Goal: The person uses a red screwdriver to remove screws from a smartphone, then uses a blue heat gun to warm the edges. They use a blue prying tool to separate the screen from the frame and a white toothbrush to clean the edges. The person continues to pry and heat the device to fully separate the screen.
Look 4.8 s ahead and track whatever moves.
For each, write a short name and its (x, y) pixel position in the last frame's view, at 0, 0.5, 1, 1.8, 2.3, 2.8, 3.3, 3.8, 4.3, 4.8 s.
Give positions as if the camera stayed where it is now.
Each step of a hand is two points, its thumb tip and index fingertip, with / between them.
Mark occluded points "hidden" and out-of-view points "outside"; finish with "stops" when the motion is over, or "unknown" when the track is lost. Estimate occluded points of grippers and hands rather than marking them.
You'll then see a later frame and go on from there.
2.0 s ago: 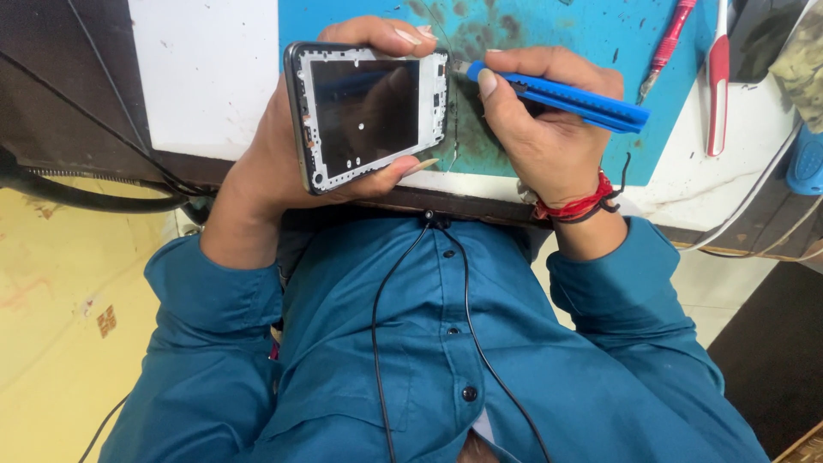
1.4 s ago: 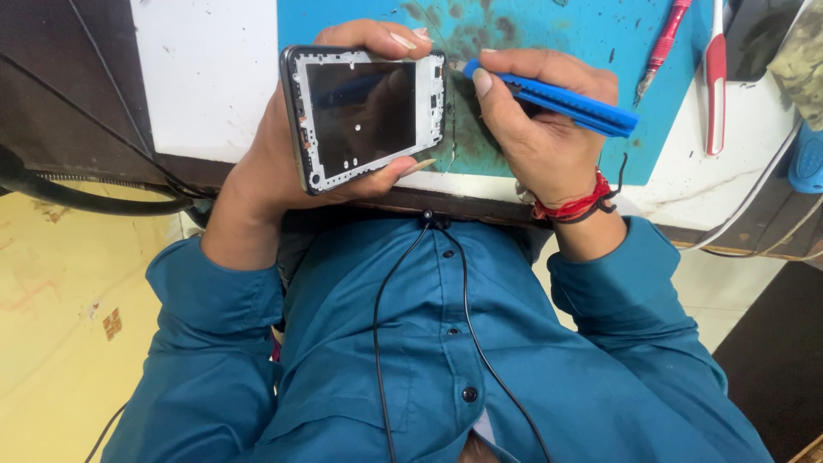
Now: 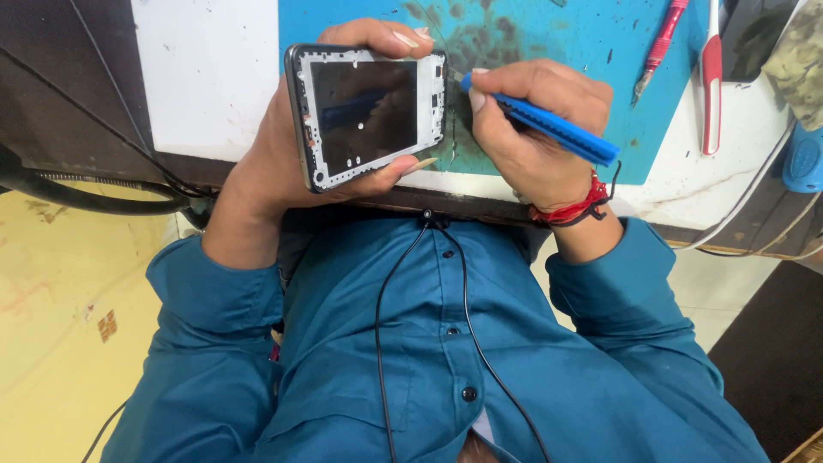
smartphone frame without screen: (365, 114) (365, 117) (368, 114) (362, 108) (359, 102) (358, 106) (357, 102) (356, 101) (361, 101) (386, 150)
blue utility knife: (536, 118) (488, 164) (488, 162) (485, 161) (487, 161) (486, 161) (482, 156) (479, 152) (589, 108) outside
left hand: (420, 171)/(399, 62) (423, 169)/(402, 56) (425, 168)/(402, 56) (419, 162)/(396, 53) (420, 159)/(391, 47) (417, 163)/(392, 52) (417, 161)/(393, 51) (417, 160)/(389, 52) (419, 159)/(390, 46) (441, 210)/(420, 88)
right hand: (481, 87)/(479, 77) (459, 130)/(453, 105) (464, 122)/(456, 98) (458, 121)/(453, 95) (458, 120)/(453, 94) (458, 122)/(453, 96) (458, 116)/(449, 89) (465, 117)/(447, 84) (522, 70)/(531, 50) (487, 89)/(476, 93)

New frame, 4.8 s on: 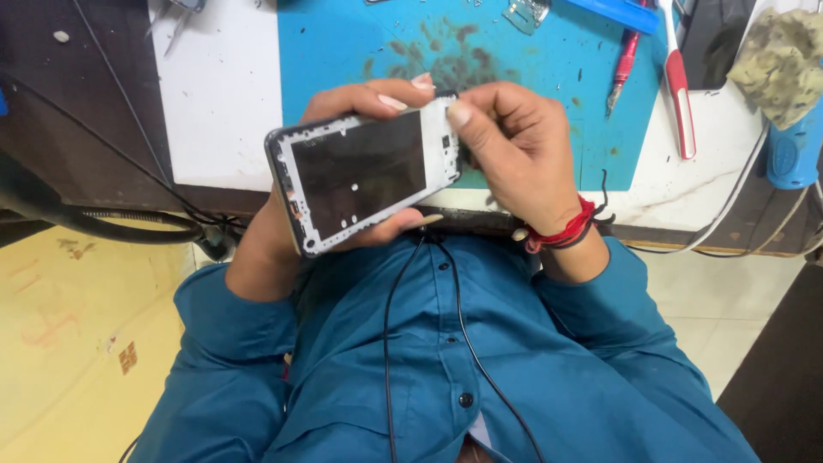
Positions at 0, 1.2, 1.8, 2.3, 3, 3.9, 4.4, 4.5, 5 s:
smartphone frame without screen: (365, 170) (368, 145) (379, 147) (378, 149) (381, 152) stops
blue rotary tool with metal rod: (793, 152) (805, 139) (574, 193) (527, 207) (535, 216) (514, 187) (504, 178) stops
left hand: (421, 221)/(388, 114) (428, 185)/(358, 105) (439, 187)/(365, 116) (439, 182)/(366, 119) (442, 183)/(373, 127) stops
right hand: (460, 112)/(452, 116) (786, 147)/(795, 125) (547, 207)/(570, 154) (500, 218)/(536, 184) (510, 223)/(544, 191) (492, 199)/(522, 162) (479, 191)/(514, 154) stops

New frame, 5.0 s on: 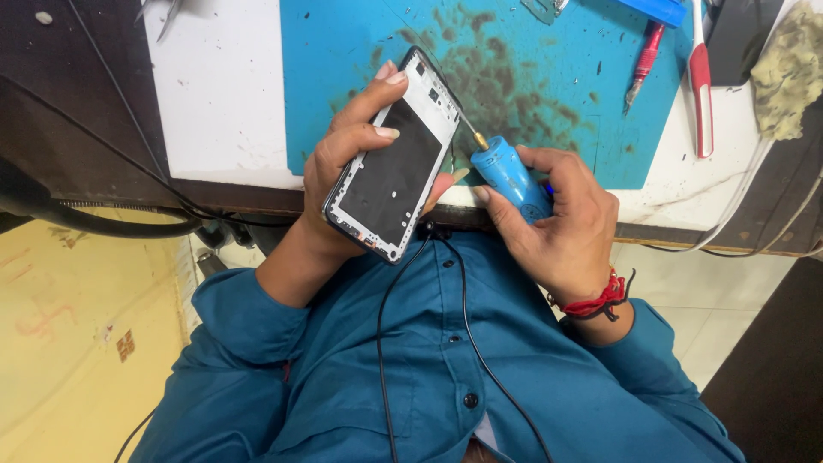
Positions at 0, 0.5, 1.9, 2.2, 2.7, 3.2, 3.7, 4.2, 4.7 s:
smartphone frame without screen: (393, 154) (397, 156) (368, 157) (368, 158) (372, 157) (373, 158) (374, 157) (379, 156) (389, 156)
blue rotary tool with metal rod: (512, 180) (512, 176) (518, 186) (518, 186) (520, 186) (524, 192) (529, 205) (539, 218) (534, 218)
left hand: (453, 187)/(386, 134) (456, 186)/(394, 139) (436, 197)/(359, 128) (435, 198)/(360, 127) (438, 197)/(362, 130) (439, 198)/(365, 133) (443, 197)/(366, 137) (446, 193)/(376, 139) (450, 192)/(383, 145)
right hand: (484, 191)/(523, 157) (484, 186)/(523, 151) (494, 198)/(529, 160) (493, 197)/(530, 162) (495, 197)/(532, 162) (499, 202)/(534, 167) (502, 214)/(538, 179) (511, 227)/(548, 192) (508, 226)/(543, 189)

